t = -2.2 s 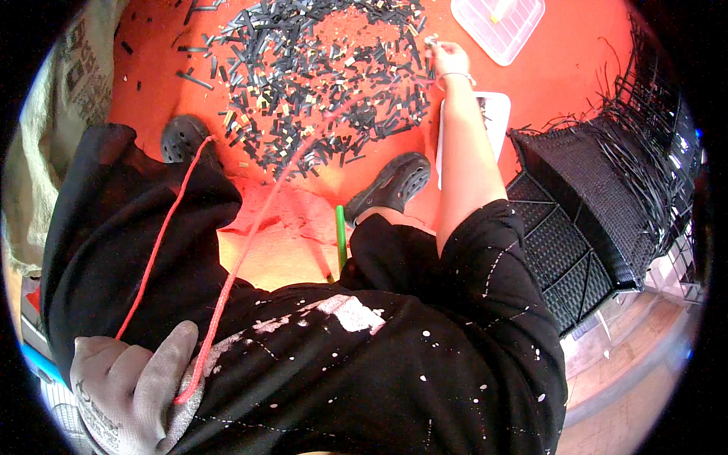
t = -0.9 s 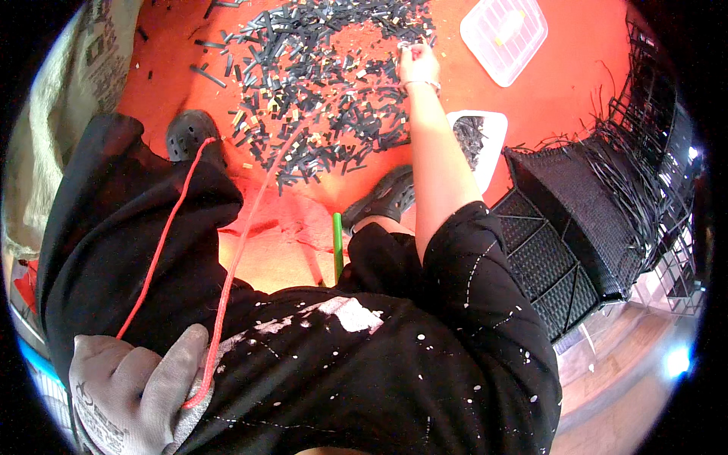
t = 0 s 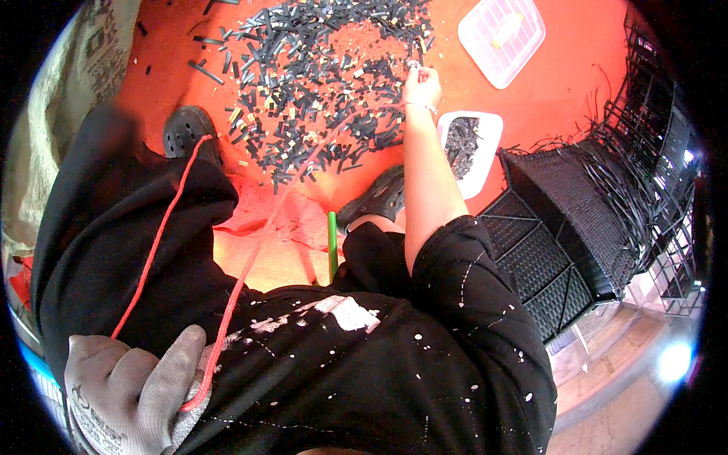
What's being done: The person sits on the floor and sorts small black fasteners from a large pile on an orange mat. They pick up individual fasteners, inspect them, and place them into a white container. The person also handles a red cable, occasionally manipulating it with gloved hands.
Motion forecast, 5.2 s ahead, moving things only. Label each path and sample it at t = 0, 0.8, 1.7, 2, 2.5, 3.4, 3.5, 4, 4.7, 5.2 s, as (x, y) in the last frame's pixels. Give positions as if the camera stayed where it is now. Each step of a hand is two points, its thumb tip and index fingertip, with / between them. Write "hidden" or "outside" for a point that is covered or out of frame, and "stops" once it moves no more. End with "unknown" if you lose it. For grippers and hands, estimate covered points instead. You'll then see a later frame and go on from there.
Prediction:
red cord with magnet end: (253, 253) (239, 264) (222, 270) (219, 269) (222, 270) (234, 271) (232, 271) (227, 271) (232, 271) (220, 273)
left hand: (196, 398)/(180, 351) (202, 403)/(189, 356) (188, 402)/(179, 361) (179, 404)/(172, 362) (176, 403)/(168, 361) (180, 409)/(170, 365) (181, 408)/(168, 363) (180, 406)/(170, 367) (187, 404)/(175, 365) (179, 401)/(172, 362)
right hand: (404, 65)/(408, 71) (383, 98)/(390, 103) (342, 71)/(351, 73) (328, 64)/(336, 64) (326, 66)/(333, 68) (339, 54)/(346, 53) (336, 52)/(343, 50) (317, 83)/(323, 81) (314, 72)/(319, 68) (314, 70)/(320, 65)

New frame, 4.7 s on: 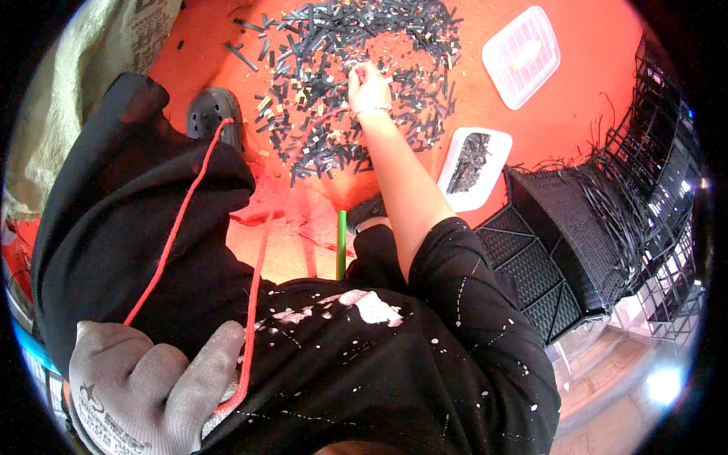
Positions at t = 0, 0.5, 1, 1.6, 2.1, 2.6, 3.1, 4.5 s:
red cord with magnet end: (262, 253) (249, 253) (254, 247) (252, 245) (244, 244) (239, 238) (258, 239) (264, 244)
left hand: (219, 385)/(221, 340) (208, 382)/(218, 337) (201, 378)/(210, 333) (202, 377)/(207, 334) (199, 377)/(212, 335) (191, 380)/(197, 334) (189, 378)/(198, 331) (194, 373)/(203, 341)
right hand: (352, 73)/(357, 70) (352, 72)/(358, 68) (352, 64)/(357, 61) (345, 53)/(352, 51) (329, 53)/(337, 50) (322, 45)/(330, 44) (334, 44)/(339, 43) (319, 49)/(325, 46)

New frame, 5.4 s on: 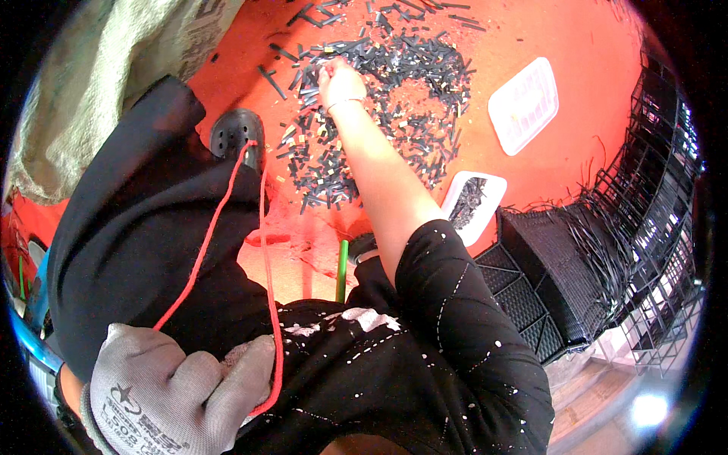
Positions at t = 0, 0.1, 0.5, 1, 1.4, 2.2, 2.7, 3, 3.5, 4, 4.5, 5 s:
red cord with magnet end: (266, 257) (271, 257) (271, 256) (273, 255) (271, 253) (276, 256) (281, 254) (273, 257) (276, 252) (282, 255) (292, 252) (290, 251)
left hand: (226, 387)/(253, 353) (226, 390)/(251, 353) (221, 392)/(246, 351) (220, 394)/(252, 349) (221, 391)/(247, 349) (221, 393)/(247, 350) (212, 389)/(246, 345) (214, 396)/(248, 352) (217, 392)/(246, 350) (214, 397)/(249, 352) (215, 380)/(247, 342) (227, 390)/(255, 344)
right hand: (323, 70)/(329, 67) (332, 63)/(338, 63) (323, 66)/(330, 63) (329, 53)/(337, 50) (311, 55)/(320, 51) (325, 57)/(332, 54) (340, 51)/(345, 48) (329, 49)/(337, 46) (371, 43)/(378, 43) (351, 49)/(360, 47) (398, 83)/(403, 90) (382, 71)/(389, 70)

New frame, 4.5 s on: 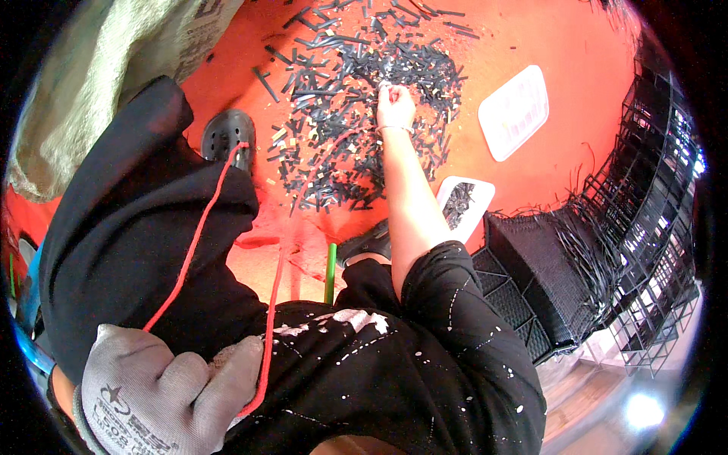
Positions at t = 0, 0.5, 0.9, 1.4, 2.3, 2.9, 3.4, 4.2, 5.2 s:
red cord with magnet end: (280, 259) (278, 258) (274, 260) (279, 259) (281, 259) (262, 260) (273, 261) (273, 260) (265, 263)
left hand: (211, 391)/(242, 353) (224, 400)/(249, 355) (225, 406)/(251, 357) (223, 400)/(252, 355) (220, 393)/(250, 360) (224, 403)/(248, 361) (230, 404)/(254, 360) (227, 399)/(245, 356) (223, 402)/(245, 359)
right hand: (382, 85)/(387, 92) (366, 73)/(373, 72) (364, 58)/(371, 59) (372, 73)/(378, 75) (389, 67)/(394, 72) (419, 85)/(413, 90) (414, 90)/(407, 96) (376, 75)/(384, 79) (369, 73)/(376, 78)

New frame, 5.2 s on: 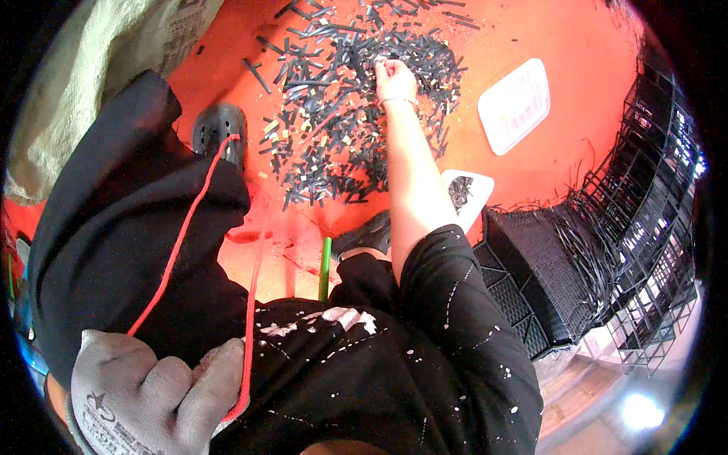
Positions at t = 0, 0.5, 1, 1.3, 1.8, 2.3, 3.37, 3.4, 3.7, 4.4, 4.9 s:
red cord with magnet end: (257, 257) (268, 264) (272, 283) (277, 328) (379, 422) outside outside outside outside (404, 438) (394, 391)
clump of small dark fasteners: hidden (394, 71) (477, 88) (547, 178) (492, 413) outside outside outside (426, 447) (420, 421) (411, 364)
left hand: (206, 400)/(227, 359) (196, 406)/(216, 363) (230, 420)/(245, 398) (306, 433)/(289, 407) (408, 438)/(406, 401) outside/(424, 454) (399, 454)/outside (399, 454)/outside (404, 454)/(410, 446) (406, 446)/(403, 435) (401, 416)/(392, 406)
right hand: (375, 65)/(382, 71) (391, 74)/(396, 78) (476, 97)/(473, 93) (553, 196)/(542, 180) (472, 415)/(484, 407) (421, 447)/(440, 450) outside outside outside/(429, 451) (448, 428)/(426, 419) (439, 357)/(412, 364)

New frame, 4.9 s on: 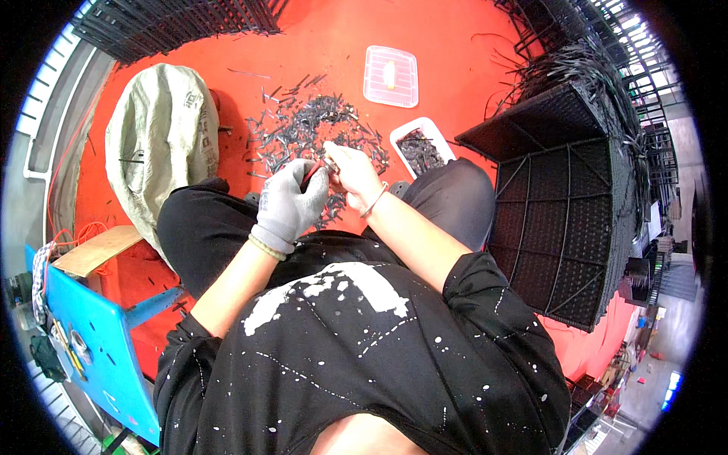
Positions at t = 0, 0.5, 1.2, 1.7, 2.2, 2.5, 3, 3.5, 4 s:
red cord with magnet end: (314, 169) (296, 160) (303, 149) (303, 152) (309, 156) (307, 159) (310, 159) (310, 159) (232, 141)
left hand: (322, 172)/(318, 175) (306, 161)/(307, 164) (310, 153)/(310, 156) (312, 154)/(313, 157) (315, 164)/(316, 161) (311, 168)/(313, 164) (315, 169)/(318, 166) (317, 167)/(320, 166) (219, 133)/(226, 129)
right hand: (329, 143)/(325, 160) (421, 85)/(421, 96) (470, 103)/(468, 109) (451, 100)/(454, 99) (319, 141)/(326, 164) (316, 146)/(322, 167) (328, 142)/(330, 162) (330, 146)/(338, 164) (441, 82)/(443, 100)

